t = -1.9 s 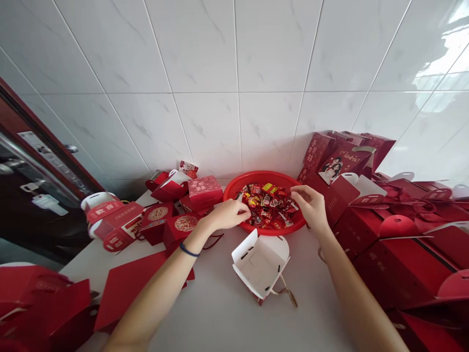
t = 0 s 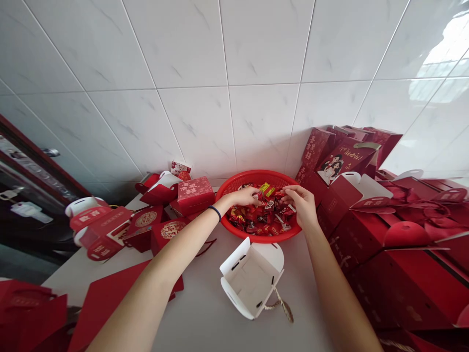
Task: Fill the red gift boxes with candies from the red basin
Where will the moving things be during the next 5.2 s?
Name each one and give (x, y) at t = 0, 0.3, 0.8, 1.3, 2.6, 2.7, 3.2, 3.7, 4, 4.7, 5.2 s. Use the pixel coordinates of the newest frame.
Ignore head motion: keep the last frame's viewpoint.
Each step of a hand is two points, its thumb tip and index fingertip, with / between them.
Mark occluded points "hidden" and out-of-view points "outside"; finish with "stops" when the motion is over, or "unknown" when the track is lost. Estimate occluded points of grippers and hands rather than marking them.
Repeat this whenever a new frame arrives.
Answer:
handful of wrapped candies: hidden hidden (286, 192) (296, 192) (295, 193) (295, 193) (294, 194) stops
left hand: (265, 207)/(259, 203) (269, 194)/(266, 193) (282, 198)/(288, 193) (274, 208)/(274, 198) (260, 216)/(265, 213) (249, 234)/(255, 223) (246, 204)/(258, 192) (245, 235)/(251, 222) (246, 228)/(261, 217) (256, 209)/(259, 199) (259, 199)/(262, 196)
right hand: (284, 189)/(284, 189) (277, 190)/(279, 192) (278, 186)/(276, 188) (300, 182)/(297, 182) (296, 182)/(298, 182) (295, 183)/(297, 183) (294, 185)/(295, 184) (294, 185)/(295, 183) (294, 185)/(294, 184) (293, 184)/(293, 183) (289, 184)/(288, 182)

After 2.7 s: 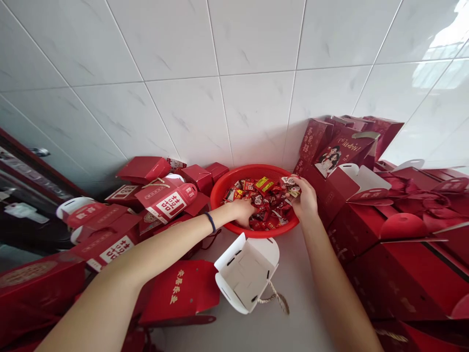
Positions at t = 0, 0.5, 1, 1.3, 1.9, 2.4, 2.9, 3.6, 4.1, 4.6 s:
left hand: (245, 229)/(253, 219) (242, 200)/(255, 187) (241, 230)/(248, 218) (242, 224)/(258, 212) (252, 204)/(256, 195) (255, 195)/(258, 191) (284, 187)/(283, 181) (238, 197)/(245, 191) (248, 217)/(252, 211) (241, 185)/(250, 180)
right hand: (291, 177)/(293, 177) (290, 179)/(292, 178) (289, 179)/(291, 177) (290, 179)/(290, 178) (289, 179)/(289, 177) (285, 178)/(284, 176) (280, 181)/(280, 183) (281, 178)/(283, 180) (284, 177)/(285, 178) (289, 175)/(291, 177)

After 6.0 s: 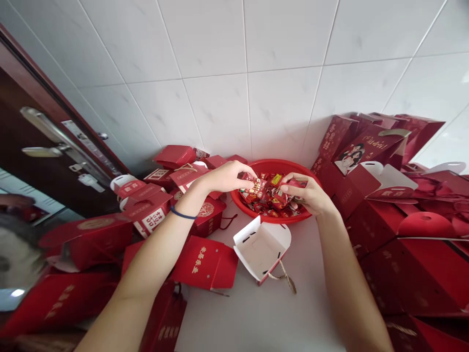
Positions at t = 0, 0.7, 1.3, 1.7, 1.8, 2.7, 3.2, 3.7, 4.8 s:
red gift box with rope handle: (262, 250) (262, 250) (262, 250) (262, 250) (262, 250) (262, 258) (287, 268) (288, 272) (291, 276)
handful of wrapped candies: (292, 189) (265, 215) (255, 263) (255, 263) (255, 263) (255, 263) (255, 263) hidden hidden
red candy packet with gold print: (251, 184) (245, 224) (247, 239) (265, 225) (266, 220) (257, 258) (257, 258) hidden hidden
left hand: (252, 186)/(256, 185) (239, 221)/(249, 221) (241, 236)/(252, 234) (262, 222)/(266, 206) (262, 218)/(265, 202) (246, 247)/(256, 235) (266, 264)/(286, 239) (279, 278)/(278, 267) (294, 286)/(288, 257)
right hand: (279, 188)/(283, 187) (255, 222)/(257, 221) (248, 221)/(252, 230) (271, 217)/(270, 208) (278, 208)/(278, 203) (285, 255)/(278, 234) (305, 272)/(309, 247) (302, 267)/(303, 252) (304, 295)/(315, 269)

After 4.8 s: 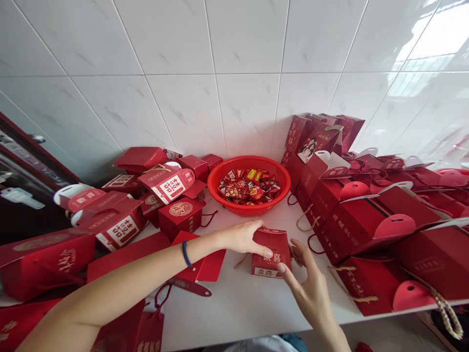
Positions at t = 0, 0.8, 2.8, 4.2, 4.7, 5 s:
red gift box with rope handle: (270, 253) (420, 303) hidden hidden hidden hidden
red gift box with rounded flap and gold emblem: (198, 261) hidden (194, 266) (246, 246) (242, 239) (246, 236)
left hand: (272, 257)/(267, 237) (395, 339)/(406, 273) (215, 251)/(215, 241) (234, 229)/(245, 216) (222, 238)/(233, 212) (232, 192)/(235, 184)
right hand: (281, 262)/(289, 241) (386, 328)/outside (223, 263)/(213, 254) (259, 255)/(253, 220) (260, 238)/(258, 214) (261, 184)/(262, 185)

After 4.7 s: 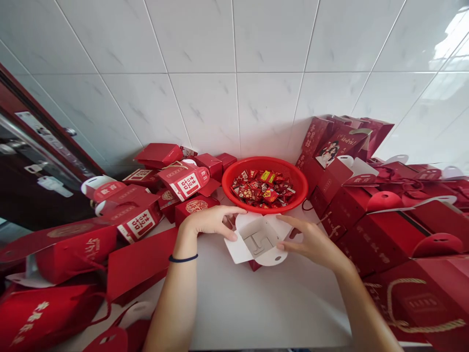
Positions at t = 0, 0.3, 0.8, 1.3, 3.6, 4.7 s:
red gift box with gold lettering and red cord: (123, 334) (123, 334) hidden hidden hidden (154, 227)
left hand: (238, 240)/(248, 213) (250, 193)/(252, 185) (251, 194)/(254, 192) (250, 189)/(253, 188) (220, 217)/(228, 212) (209, 190)/(217, 183)
right hand: (277, 242)/(275, 217) (281, 187)/(280, 187) (271, 178)/(273, 180) (274, 179)/(275, 181) unknown

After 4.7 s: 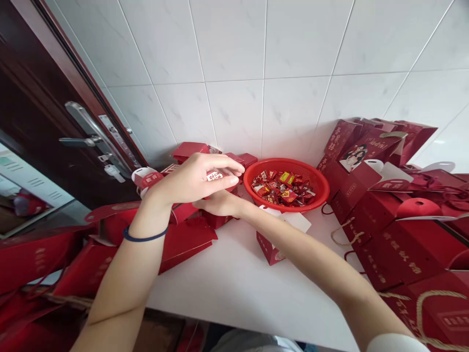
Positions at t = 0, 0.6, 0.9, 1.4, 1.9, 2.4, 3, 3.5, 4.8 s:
handful of red wrapped candies: hidden hidden hidden (300, 178) (311, 178) (310, 179) (307, 179) (308, 179) (305, 172)
left hand: (240, 179)/(244, 174) (272, 179)/(277, 181) (273, 201)/(272, 196) (296, 170)/(298, 170) (272, 180)/(276, 179) (275, 192)/(274, 185) (275, 175)/(275, 173) (277, 188)/(279, 184) (277, 176)/(285, 174)
right hand: (193, 201)/(193, 198) (300, 203)/(298, 202) (297, 176)/(297, 178) (300, 165)/(301, 170) (310, 168)/(312, 170) (308, 168)/(309, 170) (306, 168)/(307, 170) (306, 167)/(307, 169) (301, 168)/(305, 167)

